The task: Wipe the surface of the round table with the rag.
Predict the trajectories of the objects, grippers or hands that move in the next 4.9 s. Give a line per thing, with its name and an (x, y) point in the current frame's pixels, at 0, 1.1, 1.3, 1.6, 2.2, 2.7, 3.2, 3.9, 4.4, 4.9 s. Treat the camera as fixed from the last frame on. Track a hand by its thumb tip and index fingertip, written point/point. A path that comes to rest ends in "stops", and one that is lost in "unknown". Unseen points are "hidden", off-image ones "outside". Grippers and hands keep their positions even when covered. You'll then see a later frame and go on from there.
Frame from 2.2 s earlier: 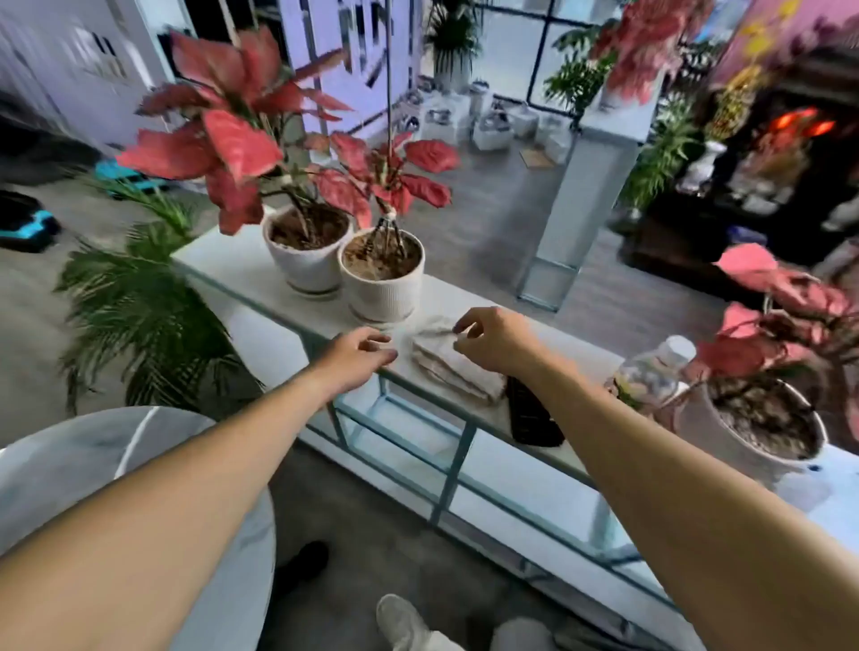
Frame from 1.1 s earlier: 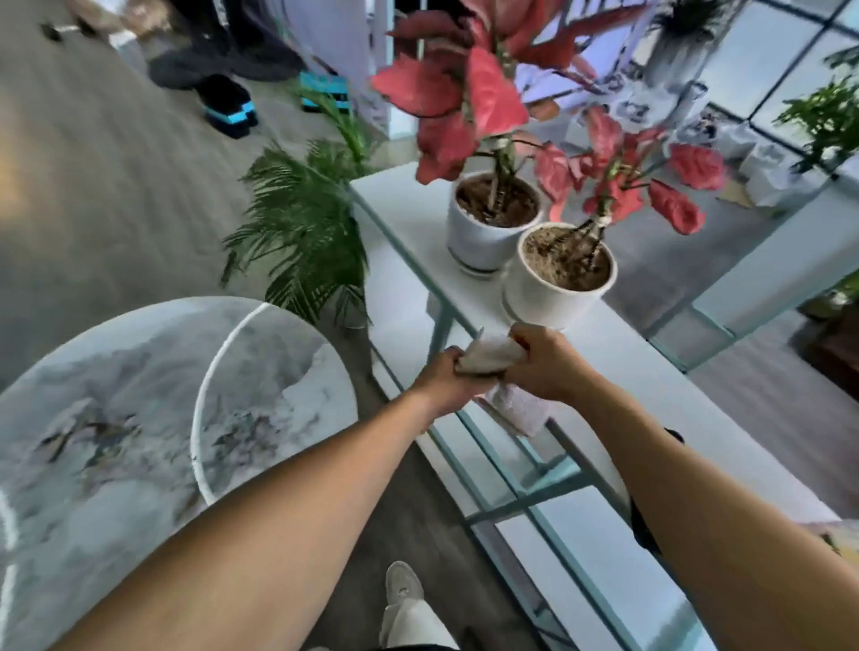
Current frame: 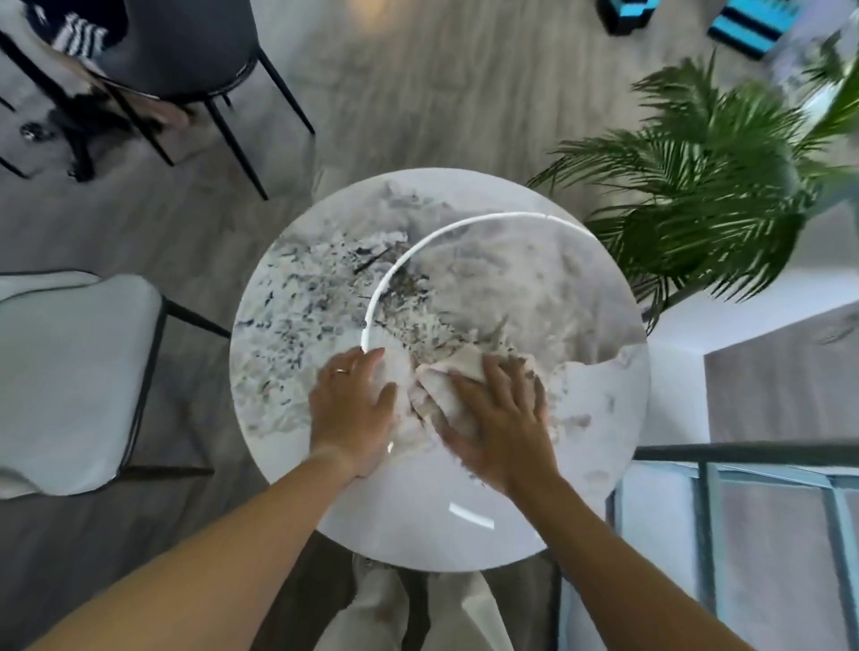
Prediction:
white rag: (456, 380) (423, 299) (397, 318) (377, 308) (394, 174) (424, 216) (481, 290) (592, 288) (607, 363) (506, 394)
left hand: (390, 380)/(379, 349) (352, 314)/(341, 283) (346, 313)/(336, 281) (333, 314)/(312, 285) (344, 316)/(323, 288) (366, 304)/(351, 271) (454, 313)/(453, 283) (489, 385)/(493, 339) (420, 403)/(426, 368) (339, 399)/(341, 365)
right hand: (441, 422)/(454, 377) (408, 344)/(412, 303) (411, 317)/(407, 281) (382, 335)/(374, 299) (382, 188)/(394, 169) (420, 244)/(421, 217) (486, 308)/(489, 276) (589, 301)/(602, 275) (608, 381)/(625, 346) (521, 420)/(525, 382)

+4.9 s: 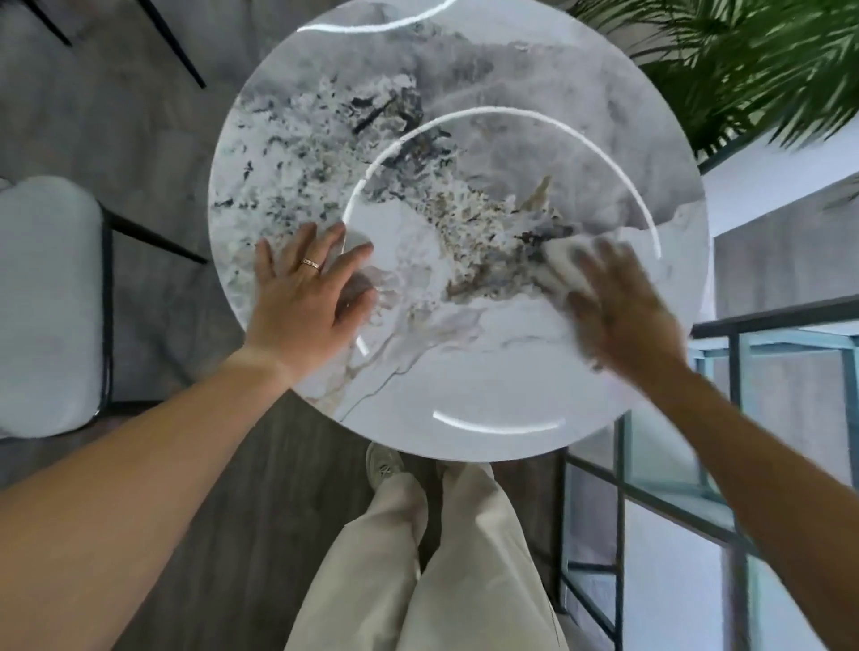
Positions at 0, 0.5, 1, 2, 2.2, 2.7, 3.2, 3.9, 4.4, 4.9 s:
white rag: (566, 268) (380, 221) (270, 189) (248, 204) (279, 80) (262, 134) (273, 107) (340, 47) (428, 21) (495, 21)
left hand: (367, 289)/(362, 252) (275, 253)/(248, 225) (169, 189)/(239, 194) (152, 131)/(244, 167) (160, 128)/(250, 167) (212, 138)/(240, 174) (239, 104)/(258, 130) (284, 65)/(271, 82) (386, 44)/(326, 15) (479, 56)/(434, 1)
right hand: (580, 298)/(583, 255) (394, 247)/(386, 201) (287, 236)/(276, 194) (266, 227)/(242, 194) (294, 114)/(290, 78) (211, 107)/(242, 115) (226, 77)/(261, 92) (308, 3)/(332, 27) outside outside/(495, 2)

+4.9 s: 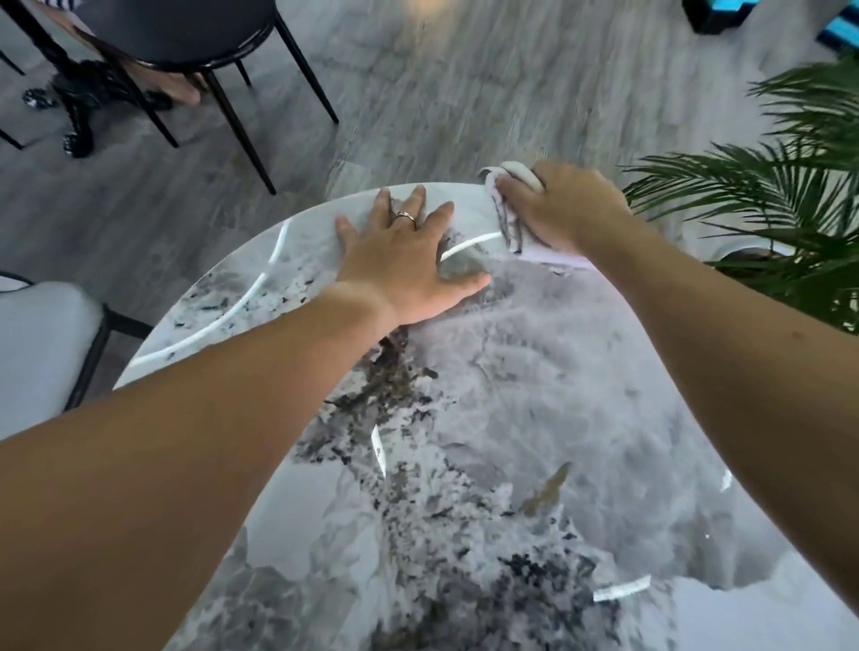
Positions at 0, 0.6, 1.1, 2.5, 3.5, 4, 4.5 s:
white rag: (521, 221) (647, 289) (717, 375) outside outside outside outside
left hand: (486, 272)/(446, 199) (607, 322)/(571, 231) (668, 377)/(625, 277) outside/(672, 579) outside outside/(407, 647) (214, 617)/(208, 541)
right hand: (499, 176)/(524, 201) (655, 236)/(663, 242) (747, 341)/(739, 366) outside outside outside outside

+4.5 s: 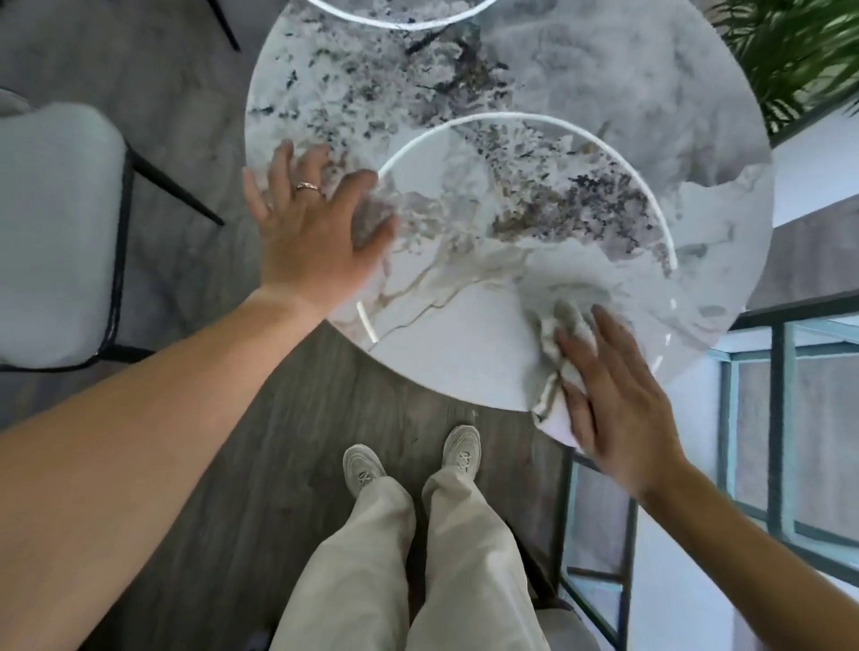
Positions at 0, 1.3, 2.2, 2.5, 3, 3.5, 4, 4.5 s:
white rag: (558, 365) (245, 205) (319, 51) (315, 45) outside outside outside (722, 122)
left hand: (389, 221)/(363, 190) (145, 95)/(263, 140) (207, 12)/(299, 83) (302, 71)/(311, 59) (348, 15)/(311, 24) outside (608, 15)/outside (694, 136)/(705, 86)
right hand: (553, 375)/(549, 326) (239, 183)/(233, 141) outside outside/(305, 4) outside outside outside (775, 116)/(776, 94)

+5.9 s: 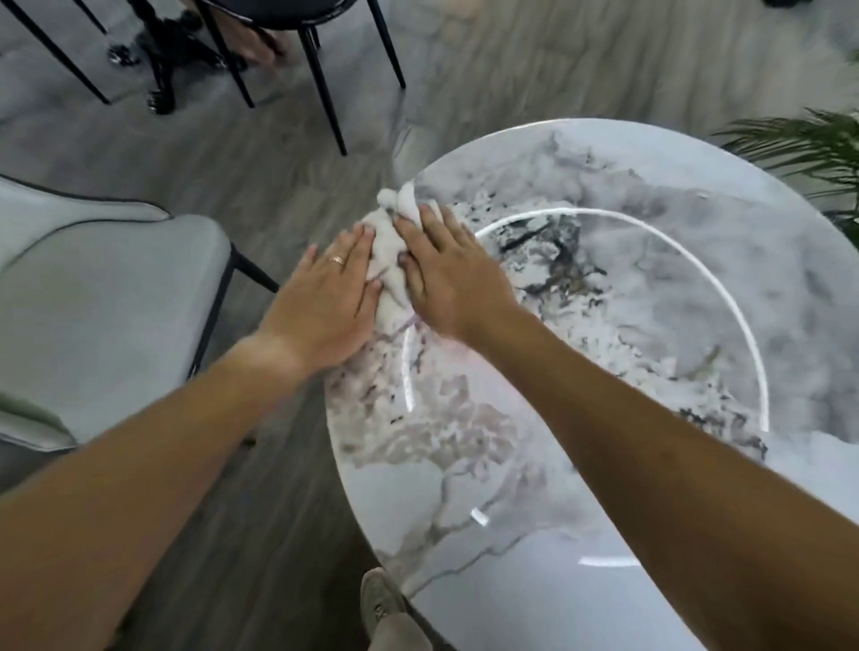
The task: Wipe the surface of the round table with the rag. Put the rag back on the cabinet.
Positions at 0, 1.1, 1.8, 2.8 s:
white rag: (391, 255) (603, 523) hidden hidden
left hand: (371, 277)/(360, 232) (567, 519)/(602, 476) unknown
right hand: (406, 254)/(405, 212) (641, 547)/(637, 534) unknown

